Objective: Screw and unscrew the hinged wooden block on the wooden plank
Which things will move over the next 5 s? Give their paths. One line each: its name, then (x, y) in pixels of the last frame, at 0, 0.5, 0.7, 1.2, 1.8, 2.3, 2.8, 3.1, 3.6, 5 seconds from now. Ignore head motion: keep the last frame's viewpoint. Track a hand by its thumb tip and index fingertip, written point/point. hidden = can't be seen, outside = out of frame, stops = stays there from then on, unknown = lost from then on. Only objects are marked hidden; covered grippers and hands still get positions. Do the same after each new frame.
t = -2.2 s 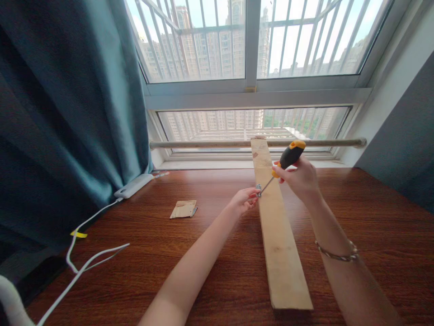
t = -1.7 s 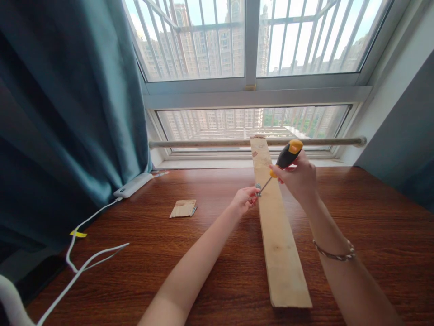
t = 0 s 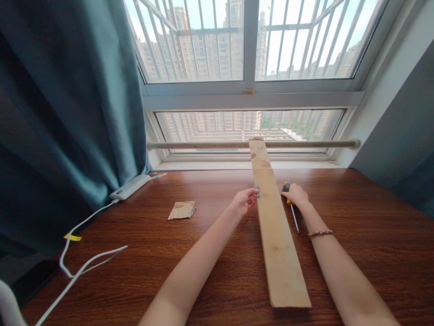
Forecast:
small metal hinge: (257, 191) (257, 191) (257, 190) (258, 191) (258, 193) (257, 192) (253, 190) (207, 196) (180, 201) (196, 204)
small metal screw: (258, 195) (258, 195) (258, 193) hidden hidden hidden hidden hidden (198, 209) hidden
left hand: (258, 192)/(257, 191) (258, 191)/(258, 191) (258, 191)/(258, 191) (258, 192)/(258, 191) (259, 191)/(257, 191) (260, 191)/(258, 191) (258, 191)/(252, 194) (212, 194)/(211, 196) (185, 201)/(181, 202) (198, 203)/(200, 201)
right hand: (282, 194)/(290, 190) (261, 195)/(262, 194) (259, 195)/(259, 194) (271, 172)/(268, 175) (258, 185)/(258, 185) (257, 184)/(257, 183) (274, 172)/(277, 174) (247, 200)/(247, 193) (194, 209)/(196, 207) (200, 201)/(201, 203)

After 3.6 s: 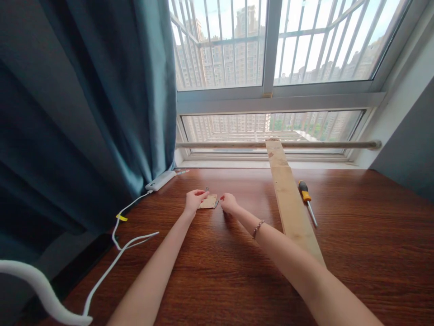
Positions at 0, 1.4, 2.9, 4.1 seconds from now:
small metal hinge: (207, 191) (224, 192) (209, 193) (208, 199)
left hand: (210, 192)/(206, 193) (225, 192)/(225, 192) (209, 196)/(208, 195) (232, 203)/(235, 200)
right hand: (217, 200)/(219, 199) (226, 191)/(226, 194) (235, 196)/(235, 196) (310, 201)/(310, 198)

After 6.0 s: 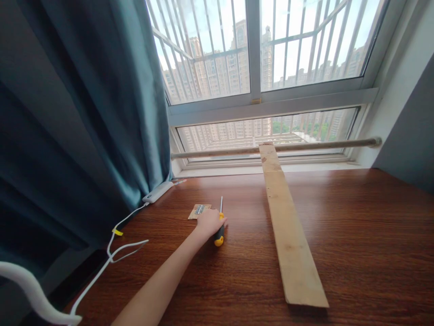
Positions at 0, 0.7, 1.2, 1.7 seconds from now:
long wooden plank: (285, 219) (284, 218) (273, 220) (202, 199)
left hand: (226, 218)/(217, 218) (263, 221)/(261, 217) (263, 209)/(260, 215) (196, 197)/(194, 200)

